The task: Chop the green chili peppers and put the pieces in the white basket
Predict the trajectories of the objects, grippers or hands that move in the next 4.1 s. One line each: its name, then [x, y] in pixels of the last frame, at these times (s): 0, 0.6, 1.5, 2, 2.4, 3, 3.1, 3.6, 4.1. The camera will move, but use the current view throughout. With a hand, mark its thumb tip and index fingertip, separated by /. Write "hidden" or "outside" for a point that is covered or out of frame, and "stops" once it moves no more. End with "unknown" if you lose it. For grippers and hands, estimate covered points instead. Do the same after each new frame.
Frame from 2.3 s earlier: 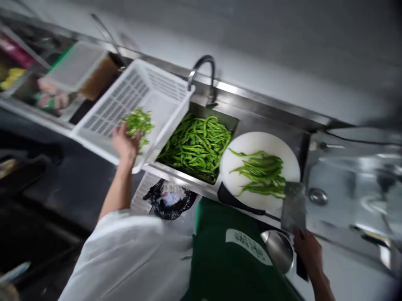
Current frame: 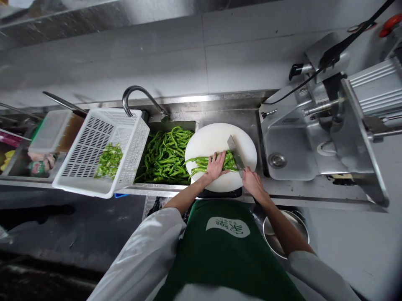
steel cleaver with black handle: [236, 154] [234, 156] [228, 154] [222, 149] [230, 148] [227, 155] [229, 153] [224, 156] [220, 148]
left hand: [229, 169]/[225, 151] [228, 166]/[221, 152] [224, 168]/[217, 152] [222, 166]/[215, 150] [214, 157]/[216, 155] [208, 148]/[204, 139] [206, 146]/[206, 140] [220, 171]/[210, 155] [217, 168]/[211, 155]
right hand: [244, 174]/[244, 173] [245, 179]/[245, 178] [240, 174]/[241, 173] [232, 165]/[233, 164] [239, 167]/[241, 168] [236, 173]/[239, 175] [238, 173]/[240, 175] [234, 175]/[237, 176] [229, 164]/[231, 165]

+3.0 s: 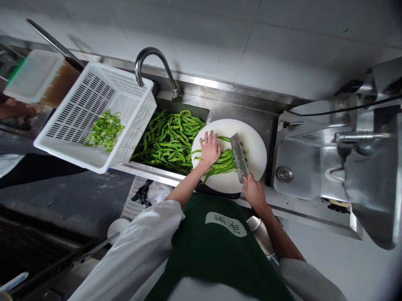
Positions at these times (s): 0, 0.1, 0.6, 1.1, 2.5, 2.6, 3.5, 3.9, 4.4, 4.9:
steel cleaver with black handle: [239, 157] [242, 155] [235, 157] [233, 148] [224, 151] [224, 151] [219, 154] [215, 153] [216, 154] [214, 151]
left hand: [220, 144]/[218, 134] [218, 142]/[219, 135] [226, 171]/[220, 152] [224, 167]/[221, 153] [218, 173]/[216, 156] [218, 172]/[215, 154] [214, 173]/[208, 151] [211, 172]/[210, 154] [214, 170]/[207, 152] [210, 170]/[207, 156]
right hand: [245, 178]/[246, 180] [247, 178]/[247, 180] [242, 180]/[243, 181] [239, 167]/[240, 168] [230, 171]/[232, 171] [230, 170]/[232, 171] [225, 177]/[226, 177] [221, 173]/[223, 173] [223, 176]/[224, 177] [220, 172]/[222, 172]

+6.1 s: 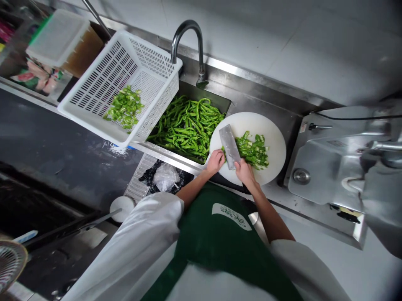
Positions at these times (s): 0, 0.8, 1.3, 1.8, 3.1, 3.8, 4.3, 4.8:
steel cleaver with black handle: [229, 145] [224, 139] [239, 142] [282, 171] [241, 133] [162, 104] [264, 187] hidden
bunch of green chili peppers: [249, 151] [248, 150] [247, 149] [243, 147] [240, 126] [124, 104] stops
left hand: [225, 156]/[226, 155] [222, 154]/[222, 154] [233, 167]/[229, 153] [258, 162]/[251, 146] [247, 139]/[250, 128] [103, 87]/[111, 90] [230, 141]/[235, 128] [247, 177]/[256, 158]
right hand: [236, 164]/[237, 164] [229, 160]/[230, 159] [246, 160]/[246, 161] [277, 184]/[279, 186] [228, 158]/[231, 160] [166, 125]/[175, 133] [252, 196]/[252, 209] unknown

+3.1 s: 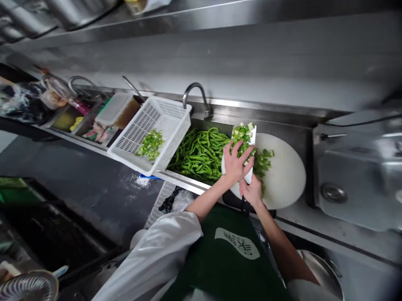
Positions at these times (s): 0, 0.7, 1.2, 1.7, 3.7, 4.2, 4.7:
steel cleaver with black handle: [245, 152] [176, 138] [284, 207] hidden [287, 189] [280, 167] [193, 136]
bunch of green chili peppers: [245, 146] [150, 142] stops
left hand: [251, 157]/[251, 147] [136, 133]/[142, 133] [239, 161]/[241, 149] [264, 197]/[270, 176] [244, 166]/[251, 149] [282, 173]/[285, 161] [193, 129]/[189, 124]
right hand: [236, 177]/[240, 179] [180, 153]/[187, 159] [271, 218]/[275, 235] unknown

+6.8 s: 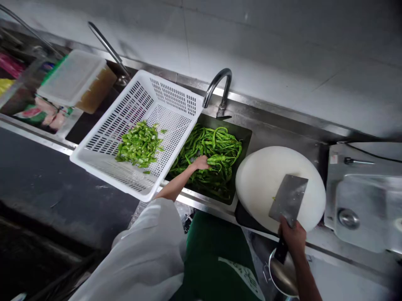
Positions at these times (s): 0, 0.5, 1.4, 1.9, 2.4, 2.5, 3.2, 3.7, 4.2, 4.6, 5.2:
steel cleaver with black handle: [288, 199] [289, 200] [318, 209] [321, 211] [320, 211] [320, 210] [313, 217] [304, 207] [309, 205] [311, 200] [313, 199]
long wavy green chili pepper: [217, 158] [221, 140] [299, 162] [281, 181] [277, 180] [277, 179] [276, 179] [277, 180] [273, 176] stops
long green chili pepper: hidden [222, 144] [303, 202] [305, 202] [293, 198] [290, 197] [282, 196] [278, 194] [275, 190] stops
curved green chili pepper: hidden [224, 148] [302, 221] [302, 221] [298, 208] [295, 204] [286, 204] [282, 202] [279, 197] stops
left hand: [208, 168]/[208, 166] [219, 153]/[218, 152] [312, 157]/[301, 153] [279, 203]/[275, 200] [291, 200]/[293, 199] [291, 199]/[295, 197] [292, 203]/[296, 198] [292, 203]/[297, 200] [283, 183]/[284, 182] stops
right hand: [280, 217]/[284, 226] [284, 217]/[287, 226] [315, 230]/[312, 230] [315, 230]/[311, 231] [316, 230]/[312, 231] [316, 230]/[313, 230] [326, 252]/[324, 252] [318, 233]/[316, 232] [324, 234]/[322, 235] [327, 227]/[326, 228] [326, 224]/[325, 224]

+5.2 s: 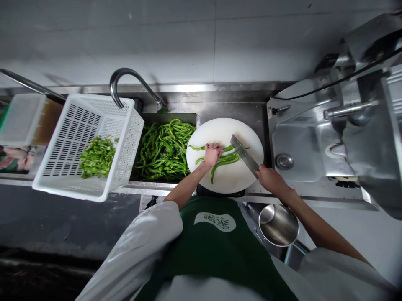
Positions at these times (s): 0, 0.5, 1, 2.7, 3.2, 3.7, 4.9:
steel cleaver with black handle: [244, 155] [250, 167] [286, 188] [250, 169] [252, 172] stops
chili stem ends: [245, 149] [245, 149] [258, 157] hidden hidden hidden hidden
left hand: [221, 150]/[224, 150] [218, 149]/[219, 147] [245, 161]/[249, 156] [180, 166]/[183, 162] [174, 162]/[174, 161] [170, 141]/[171, 146] [183, 152]/[185, 151]
right hand: [255, 171]/[258, 172] [264, 186]/[265, 188] [285, 213]/[285, 217] [247, 187]/[254, 189] [247, 191]/[255, 195] [245, 192]/[251, 197] [243, 192]/[248, 197]

